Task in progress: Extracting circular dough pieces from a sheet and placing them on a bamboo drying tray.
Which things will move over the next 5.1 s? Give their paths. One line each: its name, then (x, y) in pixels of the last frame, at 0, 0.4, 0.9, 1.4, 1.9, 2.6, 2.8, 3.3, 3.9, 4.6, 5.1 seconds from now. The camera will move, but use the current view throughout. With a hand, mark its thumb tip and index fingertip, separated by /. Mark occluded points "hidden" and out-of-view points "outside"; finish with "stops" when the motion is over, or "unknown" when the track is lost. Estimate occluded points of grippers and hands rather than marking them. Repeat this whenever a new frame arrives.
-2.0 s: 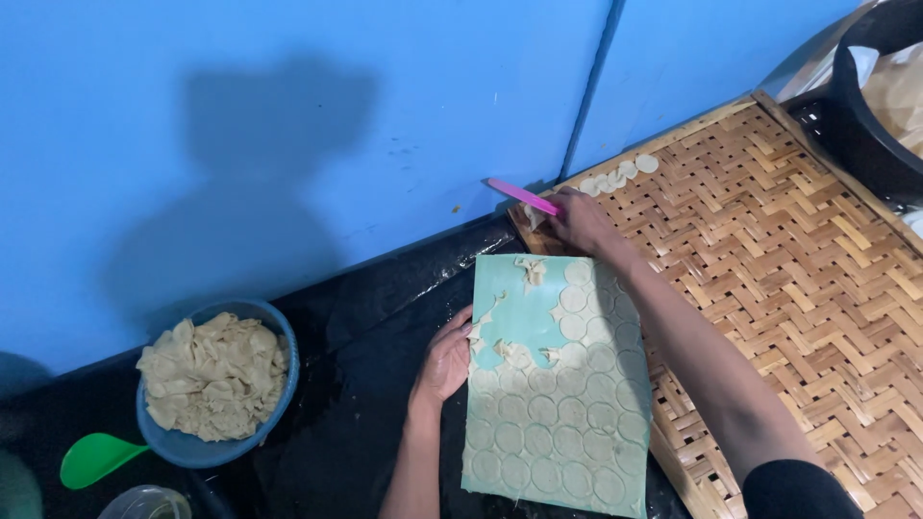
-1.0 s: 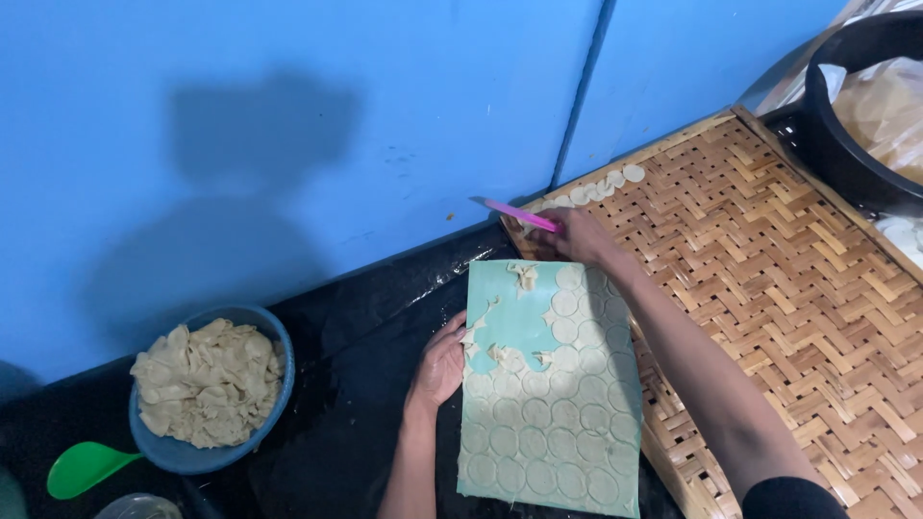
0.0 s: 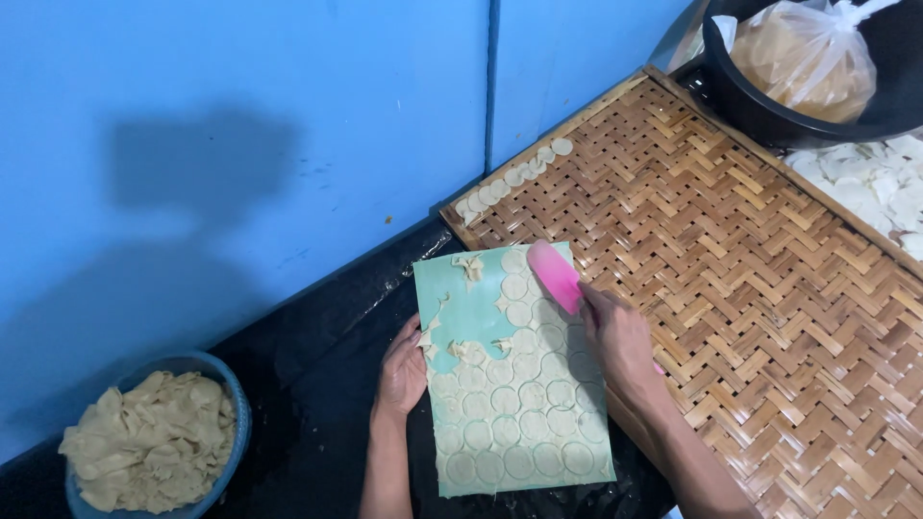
pink spatula: (561, 284) (560, 286) (557, 287) (550, 284) (544, 287) (531, 210) (534, 198) (591, 149) (600, 148) (587, 222) (555, 339)
round dough piece: (515, 262) (515, 262) (515, 262) (515, 262) (509, 261) (491, 195) (491, 187) (566, 127) (581, 125) (580, 145) (580, 145)
left hand: (414, 335)/(431, 311) (415, 335)/(431, 311) (416, 334)/(431, 311) (415, 334)/(431, 312) (413, 332)/(431, 308) (414, 333)/(430, 311) (414, 332)/(428, 311) (409, 334)/(427, 310) (409, 334)/(425, 312) (399, 334)/(421, 320) (394, 351)/(413, 332)
right hand: (582, 306)/(579, 285) (582, 307)/(578, 286) (580, 308)/(575, 288) (574, 301)/(571, 286) (568, 298)/(566, 289) (552, 213)/(553, 209) (552, 203)/(551, 201) (608, 158)/(610, 159) (614, 155)/(616, 150) (607, 252)/(605, 236) (585, 373)/(580, 345)

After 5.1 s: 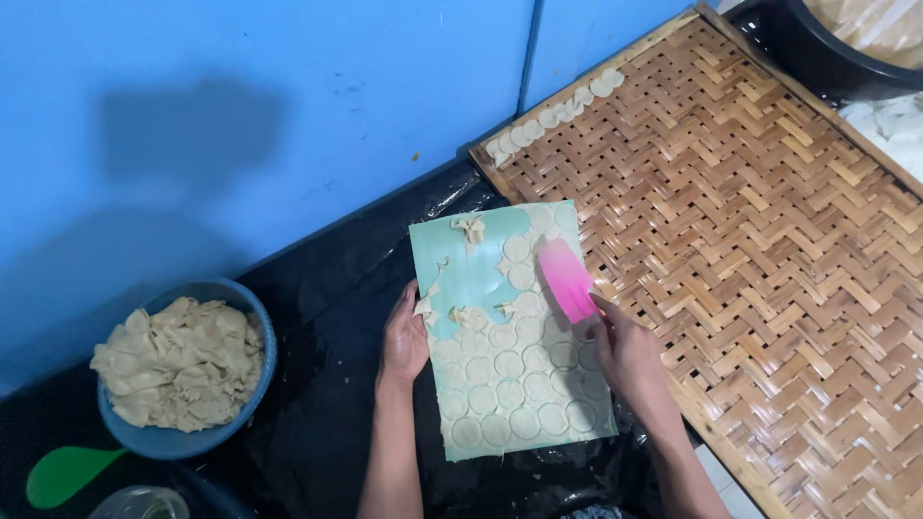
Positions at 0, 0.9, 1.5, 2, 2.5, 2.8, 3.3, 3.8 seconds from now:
pink spatula: (571, 288) (551, 280) (549, 281) (561, 184) (541, 178) (544, 169) (572, 252) (570, 302)
round dough piece: (518, 249) (518, 253) (515, 248) (527, 159) (508, 163) stops
right hand: (599, 323)/(595, 296) (575, 309)/(569, 286) (574, 307)/(565, 292) (584, 200)/(585, 193) (566, 190)/(561, 175) (567, 191)/(559, 168) (600, 279)/(600, 254) (595, 332)/(593, 309)

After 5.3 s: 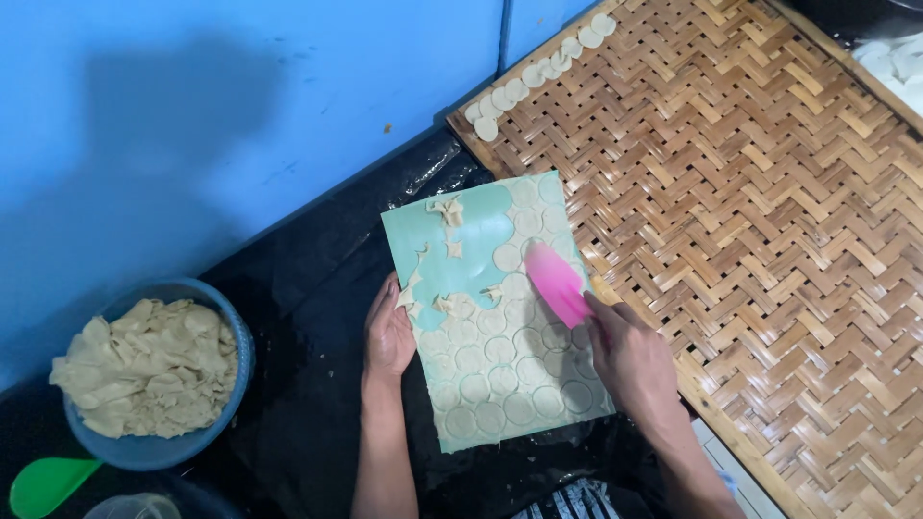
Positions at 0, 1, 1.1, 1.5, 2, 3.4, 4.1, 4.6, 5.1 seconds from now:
pink spatula: (562, 291) (566, 284) (567, 292) (555, 294) (558, 293) (551, 287) (542, 288) (553, 150) (534, 139)
round dough piece: (508, 257) (508, 257) (508, 257) (508, 257) (508, 257) (508, 257) (498, 261) (516, 125) (498, 121)
right hand: (587, 324)/(585, 296) (594, 313)/(590, 285) (599, 320)/(594, 293) (588, 324)/(579, 297) (591, 322)/(585, 297) (578, 310)/(577, 290) (573, 311)/(568, 293) (580, 169)/(583, 163) (563, 152)/(565, 149)

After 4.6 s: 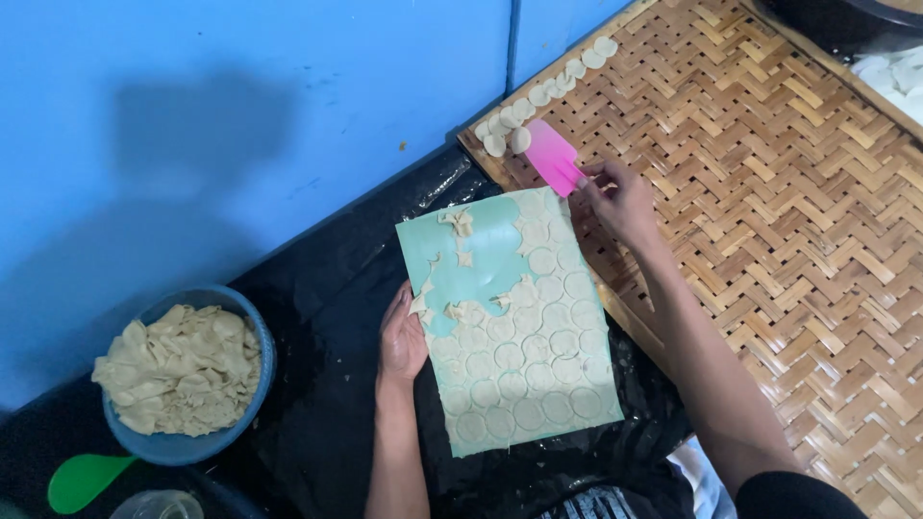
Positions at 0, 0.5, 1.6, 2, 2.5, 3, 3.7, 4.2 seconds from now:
pink spatula: (557, 163) (539, 153) (587, 234) (582, 243) (579, 239) (574, 238) (569, 237) (561, 240)
right hand: (583, 180)/(586, 174) (567, 164)/(569, 162) (615, 265)/(616, 245) (602, 276)/(608, 258) (600, 269)/(606, 253) (597, 265)/(602, 249) (593, 264)/(595, 246) (592, 267)/(581, 259)

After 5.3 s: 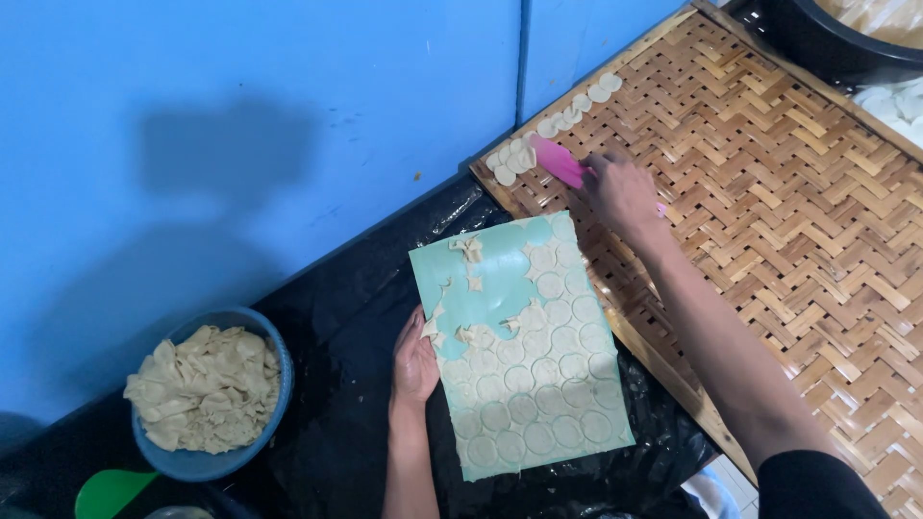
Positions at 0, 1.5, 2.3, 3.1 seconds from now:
pink spatula: (562, 164) (601, 271) (595, 263) (589, 255)
right hand: (583, 177)/(584, 166) (621, 297)/(626, 282) (613, 292)/(617, 277) (611, 288)/(609, 277)

